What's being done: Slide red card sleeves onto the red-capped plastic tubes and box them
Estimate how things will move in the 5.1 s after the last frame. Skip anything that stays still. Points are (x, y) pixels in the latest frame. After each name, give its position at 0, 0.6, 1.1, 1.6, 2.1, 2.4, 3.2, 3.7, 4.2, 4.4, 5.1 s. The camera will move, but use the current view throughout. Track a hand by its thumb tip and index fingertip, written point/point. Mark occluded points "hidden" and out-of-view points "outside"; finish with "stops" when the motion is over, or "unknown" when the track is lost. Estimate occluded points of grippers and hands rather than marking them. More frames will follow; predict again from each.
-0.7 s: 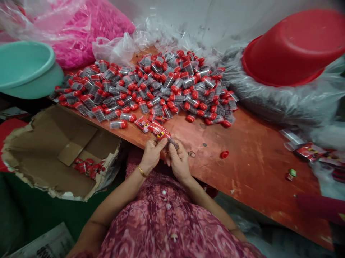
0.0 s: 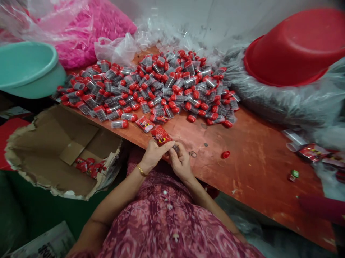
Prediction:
red-capped plastic tube: (172, 145) (162, 141) (148, 143) hidden hidden hidden hidden hidden hidden hidden hidden
red card sleeve: (161, 135) (153, 132) (142, 137) hidden hidden hidden hidden hidden hidden hidden hidden
red-capped plastic tube: (192, 117) (192, 117) (192, 117) (192, 117) (192, 117) (192, 117) (192, 117) (192, 117) (182, 139) (184, 137) (181, 139)
red card sleeve: hidden hidden hidden hidden hidden (162, 124) (166, 142) (160, 138) (160, 136) (165, 139) (158, 140)
left hand: (175, 142)/(172, 140) (163, 134)/(165, 136) (151, 138)/(152, 140) (98, 146)/(93, 140) (154, 131)/(150, 121) (155, 126)/(155, 128) (166, 142)/(163, 142) (162, 137)/(162, 141) (161, 134)/(161, 140) (166, 137)/(164, 144) (163, 135)/(159, 139)
right hand: (170, 148)/(167, 146) (166, 148)/(166, 143) (154, 145)/(157, 147) (182, 130)/(185, 122) (168, 128)/(169, 120) (169, 122)/(163, 122) (172, 137)/(171, 145) (171, 140)/(165, 142) (183, 143)/(183, 133) (179, 142)/(174, 140) (176, 141)/(175, 138)

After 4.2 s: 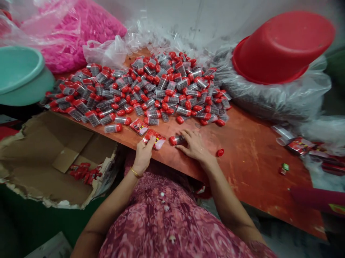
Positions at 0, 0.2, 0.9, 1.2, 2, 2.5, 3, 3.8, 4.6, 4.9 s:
red-capped plastic tube: (177, 140) (178, 138) (176, 141) (177, 141) (170, 149) (164, 145) (160, 147) hidden hidden hidden
red-capped plastic tube: (181, 119) (181, 119) (181, 119) (181, 119) (181, 119) (181, 119) (181, 119) (180, 120) (170, 136) (173, 136)
left hand: (156, 137)/(156, 142) (160, 140)/(159, 146) (157, 137)/(154, 142) (157, 135)/(154, 141) (164, 142)/(161, 145) (160, 141)/(160, 141) (161, 143)/(164, 143) unknown
right hand: (178, 144)/(178, 134) (173, 144)/(169, 142) (171, 143)/(169, 140) (181, 146)/(179, 140) (173, 154)/(170, 144) (166, 152)/(164, 145) (160, 152)/(159, 149) (183, 123)/(180, 118) (168, 137)/(170, 130) (154, 127)/(152, 134)

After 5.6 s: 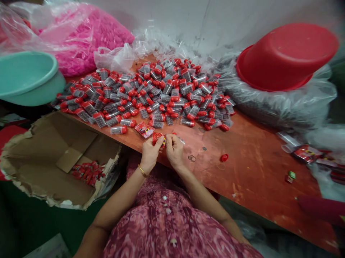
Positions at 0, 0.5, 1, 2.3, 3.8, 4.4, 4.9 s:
red-capped plastic tube: (179, 139) (179, 139) (176, 140) (173, 158) (170, 149) (166, 150) (167, 147)
left hand: (164, 135)/(162, 139) (163, 139)/(163, 142) (157, 136)/(156, 141) (163, 136)/(158, 142) (160, 138)/(164, 144) (169, 142)/(167, 144) (163, 139)/(167, 146)
right hand: (167, 135)/(165, 144) (169, 137)/(167, 146) (171, 141)/(173, 138) (174, 164)/(172, 153) (166, 152)/(168, 143) (163, 155)/(164, 146) (168, 152)/(166, 155)

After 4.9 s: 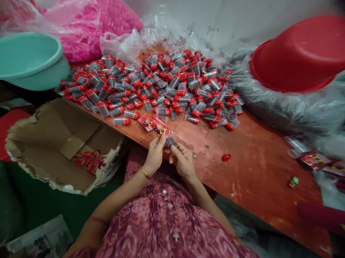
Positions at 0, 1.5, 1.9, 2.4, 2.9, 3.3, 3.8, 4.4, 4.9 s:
red-capped plastic tube: (169, 141) (168, 144) (160, 143) hidden hidden hidden hidden hidden hidden
red card sleeve: (162, 130) (161, 136) (154, 136) (81, 156) hidden hidden hidden hidden hidden
red-capped plastic tube: (192, 119) (192, 119) (192, 119) (189, 129) (186, 137) (187, 135) (187, 135) hidden hidden
red card sleeve: hidden hidden hidden hidden hidden hidden (165, 125) (175, 127) (177, 122)
left hand: (166, 133)/(170, 140) (171, 138)/(172, 142) (164, 140)/(166, 140) (92, 146)/(85, 143) (153, 129)/(156, 125) (156, 130)/(160, 125) (168, 133)/(169, 136) (167, 129)/(169, 117) (177, 129)/(178, 128)
right hand: (170, 147)/(167, 150) (166, 149)/(165, 154) (156, 148)/(165, 154) (185, 119)/(190, 119) (181, 142)/(185, 142) (165, 129)/(162, 132) (173, 127)/(173, 137) (185, 123)/(184, 134) (185, 124)/(180, 129)

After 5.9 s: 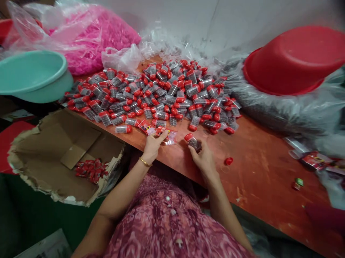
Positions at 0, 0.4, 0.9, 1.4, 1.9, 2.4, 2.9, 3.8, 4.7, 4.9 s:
red-capped plastic tube: (192, 142) (186, 150) (189, 151) (186, 154) (183, 158) (188, 155) (181, 163) (171, 151) stops
red card sleeve: (163, 133) (167, 140) (177, 152) (176, 151) (166, 147) (166, 149) (166, 152) (160, 140) (160, 140) (162, 140)
left hand: (171, 131)/(167, 136) (172, 137)/(170, 143) (182, 153)/(179, 154) (174, 145)/(175, 150) (166, 143)/(167, 147) (167, 142)/(165, 149) (166, 143)/(166, 151) (169, 147)/(170, 147) (168, 145)/(170, 148) (170, 146)/(171, 149)
right hand: (189, 147)/(192, 142) (184, 157)/(186, 147) (181, 154)/(186, 154) unknown

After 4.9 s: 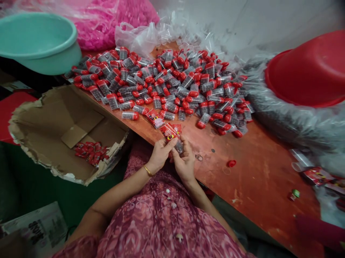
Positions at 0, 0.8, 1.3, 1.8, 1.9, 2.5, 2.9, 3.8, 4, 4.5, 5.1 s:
red-capped plastic tube: (177, 144) (172, 145) (168, 145) (104, 149) hidden hidden hidden hidden hidden hidden hidden
red card sleeve: (169, 132) (168, 137) (163, 140) (101, 154) (95, 155) hidden hidden hidden hidden hidden hidden
red card sleeve: (177, 129) (177, 129) (177, 129) (177, 129) (177, 129) (175, 132) (169, 134) (180, 138) (177, 133) (167, 127) (168, 133)
red-capped plastic tube: (203, 121) (203, 121) (203, 121) (203, 121) (203, 121) (203, 121) (203, 121) (203, 121) (203, 121) (202, 122) (190, 138)
left hand: (178, 139)/(177, 142) (174, 143)/(176, 148) (168, 144)/(170, 144) (109, 151)/(109, 152) (99, 156)/(98, 155) (163, 139)/(165, 138) (173, 136)/(171, 140) (184, 138)/(180, 141) (182, 133)/(176, 137) (171, 122)/(167, 129) (170, 126)/(167, 134)
right hand: (171, 148)/(179, 135) (175, 152)/(176, 152) (167, 152)/(174, 148) unknown

